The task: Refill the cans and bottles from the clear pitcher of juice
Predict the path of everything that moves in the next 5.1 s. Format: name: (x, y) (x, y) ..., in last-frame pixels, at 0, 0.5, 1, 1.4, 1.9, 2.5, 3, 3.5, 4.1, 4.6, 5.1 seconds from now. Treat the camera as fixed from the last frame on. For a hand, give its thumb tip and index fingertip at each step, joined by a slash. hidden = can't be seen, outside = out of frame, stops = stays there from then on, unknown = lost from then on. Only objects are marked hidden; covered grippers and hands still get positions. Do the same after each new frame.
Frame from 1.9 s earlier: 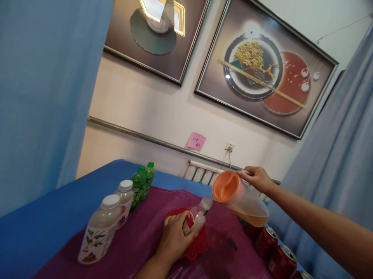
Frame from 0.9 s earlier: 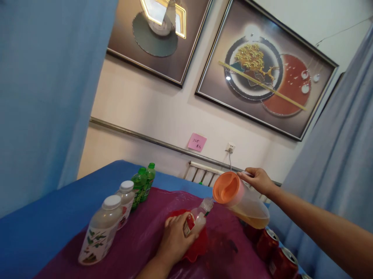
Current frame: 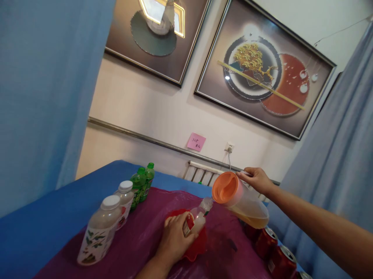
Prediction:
clear pitcher with orange lid: (240, 200) (241, 201) (241, 201) (241, 201) (240, 201) (239, 204) (235, 218) (240, 225) (246, 219) stops
small white bottle cap: hidden hidden hidden hidden hidden hidden outside outside outside (210, 239) (219, 194)
left hand: (194, 234)/(192, 216) (194, 235)/(192, 216) (194, 234)/(192, 216) (194, 235)/(192, 217) (194, 235)/(192, 215) (195, 234)/(193, 218) (195, 229)/(191, 214) (196, 227)/(191, 213) (197, 227)/(191, 211) (195, 227)/(188, 211) (196, 231)/(189, 212)
right hand: (235, 174)/(251, 179) (236, 174)/(251, 179) (235, 174)/(250, 180) (235, 174)/(250, 180) (235, 174)/(250, 180) (236, 176)/(251, 183) (254, 198)/(258, 213) (257, 215)/(257, 228) outside outside (220, 199)/(223, 193)

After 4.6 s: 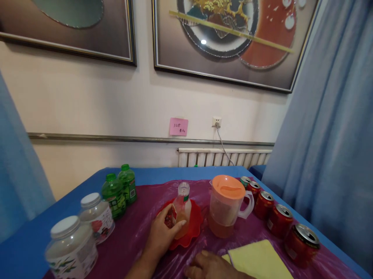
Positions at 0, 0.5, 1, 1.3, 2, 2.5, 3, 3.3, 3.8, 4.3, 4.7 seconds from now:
small white bottle cap: (194, 231) (193, 185) (188, 190) (189, 190) (188, 191) (190, 193) stops
left hand: (182, 221)/(174, 205) (182, 224)/(175, 206) (180, 228)/(177, 207) (179, 229)/(177, 207) (180, 229)/(177, 205) stops
right hand: outside/(185, 274) (193, 191)/(197, 183) (187, 193)/(190, 189) (187, 194)/(191, 190) (188, 196)/(190, 191) (185, 197)/(193, 191) (189, 196)/(192, 191) (186, 197)/(191, 190) (188, 196)/(191, 189) (187, 197)/(192, 189) (186, 198)/(194, 187)

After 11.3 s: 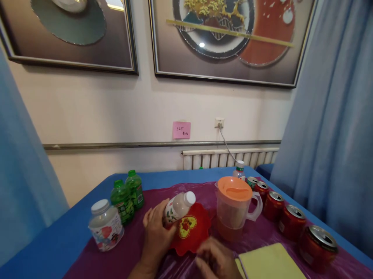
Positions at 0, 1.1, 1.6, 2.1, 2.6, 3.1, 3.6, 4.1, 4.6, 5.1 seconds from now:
clear pitcher with orange lid: (233, 208) (233, 208) (233, 208) (233, 208) (230, 208) (224, 196) (217, 187) (213, 189) stops
clear bottle with white leaf-print label: (177, 208) (191, 219) (184, 213) (181, 210) (184, 212) (186, 214) (186, 216) stops
wide white bottle cap: (190, 198) (208, 222) (209, 271) (215, 277) (215, 277) (215, 277) hidden hidden hidden hidden
left hand: (175, 218)/(170, 202) (180, 229)/(185, 209) (183, 225)/(177, 206) (183, 220)/(175, 207) (185, 225)/(178, 209) (185, 229)/(180, 210) (185, 232)/(180, 212) (186, 232)/(180, 213) (186, 235)/(181, 214) (186, 237)/(181, 214)
right hand: (195, 259)/(196, 259) (211, 227)/(204, 214) outside/(206, 264) (240, 243)/(243, 230) (251, 190)/(252, 201) (231, 163)/(244, 174) (214, 157)/(230, 162) (207, 159)/(225, 162) (205, 160)/(221, 162) (205, 161)/(220, 162)

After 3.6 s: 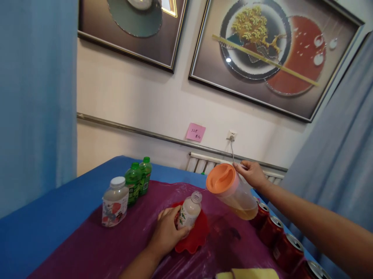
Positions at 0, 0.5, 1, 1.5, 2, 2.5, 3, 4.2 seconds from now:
right hand: (233, 164)/(246, 173) (227, 164)/(242, 171) stops

